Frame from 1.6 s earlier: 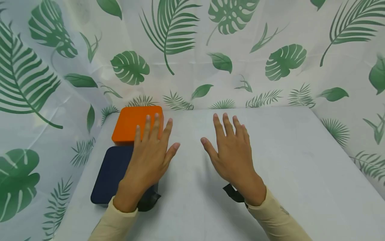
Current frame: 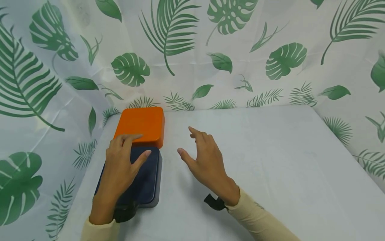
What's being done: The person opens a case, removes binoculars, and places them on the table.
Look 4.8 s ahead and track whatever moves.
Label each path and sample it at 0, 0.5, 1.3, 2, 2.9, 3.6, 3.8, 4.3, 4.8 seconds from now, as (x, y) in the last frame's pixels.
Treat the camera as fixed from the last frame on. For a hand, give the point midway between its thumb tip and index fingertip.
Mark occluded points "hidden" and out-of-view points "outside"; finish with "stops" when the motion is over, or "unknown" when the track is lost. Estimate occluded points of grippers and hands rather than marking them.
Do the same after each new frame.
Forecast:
navy blue square lid: (129, 175) (129, 175) (129, 175) (130, 176) (130, 175) (129, 175) (129, 174) (139, 173) (155, 171)
left hand: (152, 144) (139, 151) (122, 159) (119, 164) (119, 166) (116, 166) (116, 165) (126, 163) (142, 161)
right hand: (190, 139) (181, 146) (170, 155) (162, 164) (162, 166) (161, 164) (162, 164) (174, 162) (190, 160)

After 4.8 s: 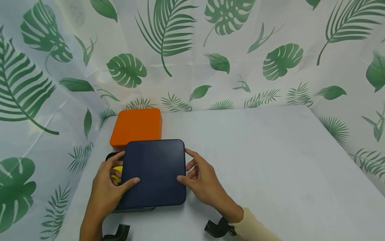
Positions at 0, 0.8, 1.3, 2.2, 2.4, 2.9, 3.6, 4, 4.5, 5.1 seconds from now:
navy blue square lid: (153, 174) (182, 171) (194, 172) (204, 175) stops
left hand: (139, 164) (168, 162) (180, 162) (191, 166) (192, 167) (191, 169) (192, 169) (191, 164) (167, 161) (139, 160)
right hand: (188, 162) (215, 163) (226, 164) (235, 167) (234, 168) (233, 170) (232, 171) (222, 165) (196, 162) (169, 165)

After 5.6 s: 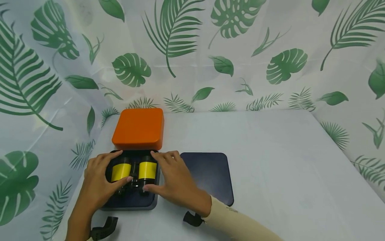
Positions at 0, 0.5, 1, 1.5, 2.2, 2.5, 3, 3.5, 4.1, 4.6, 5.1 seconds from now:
yellow and black binoculars: (135, 175) (134, 175) (132, 175) (132, 174) (131, 175) (129, 173) (134, 171) (155, 170) (179, 170) (196, 174) (212, 175)
left hand: (134, 164) (130, 169) (128, 171) (129, 171) (126, 171) (125, 170) (129, 167) (150, 165) (174, 165) (193, 167) (209, 169)
right hand: (154, 169) (148, 169) (147, 169) (149, 167) (148, 167) (147, 166) (154, 163) (174, 164) (197, 166) (215, 170) (232, 174)

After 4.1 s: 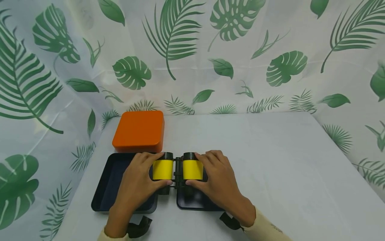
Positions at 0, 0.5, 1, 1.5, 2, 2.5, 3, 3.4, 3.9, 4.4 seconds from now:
yellow and black binoculars: (178, 173) (196, 176) (212, 178) (225, 178) (241, 176) (253, 176) (257, 176) (258, 176) (263, 179) (263, 179)
left hand: (174, 168) (193, 169) (209, 172) (223, 172) (239, 170) (250, 170) (255, 171) (256, 171) (261, 174) (260, 173)
right hand: (197, 169) (215, 172) (232, 176) (246, 177) (262, 176) (275, 176) (280, 176) (280, 175) (284, 178) (285, 177)

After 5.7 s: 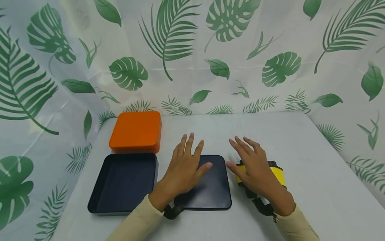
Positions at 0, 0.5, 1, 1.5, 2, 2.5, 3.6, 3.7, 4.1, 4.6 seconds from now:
left hand: (214, 152) (195, 148) (174, 143) (158, 137) (143, 129) (135, 127) (127, 127) stops
right hand: (234, 152) (216, 147) (199, 144) (185, 141) (175, 135) (170, 132) (163, 128) stops

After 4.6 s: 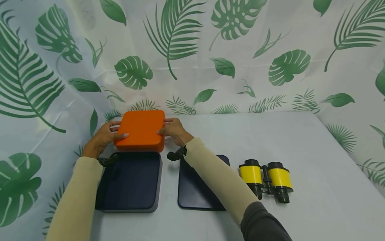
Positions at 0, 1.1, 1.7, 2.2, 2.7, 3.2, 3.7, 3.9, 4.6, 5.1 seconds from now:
orange square lid: (141, 129) (140, 126) (139, 125) (149, 124) (164, 122) (179, 122) (192, 124) (195, 124) (199, 128) (200, 132)
left hand: (131, 127) (130, 125) (129, 124) (138, 122) (153, 121) (169, 121) (182, 123) (186, 124) (190, 128) (191, 131)
right hand: (167, 126) (167, 125) (168, 124) (178, 123) (193, 122) (207, 122) (219, 123) (222, 124) (225, 128) (226, 131)

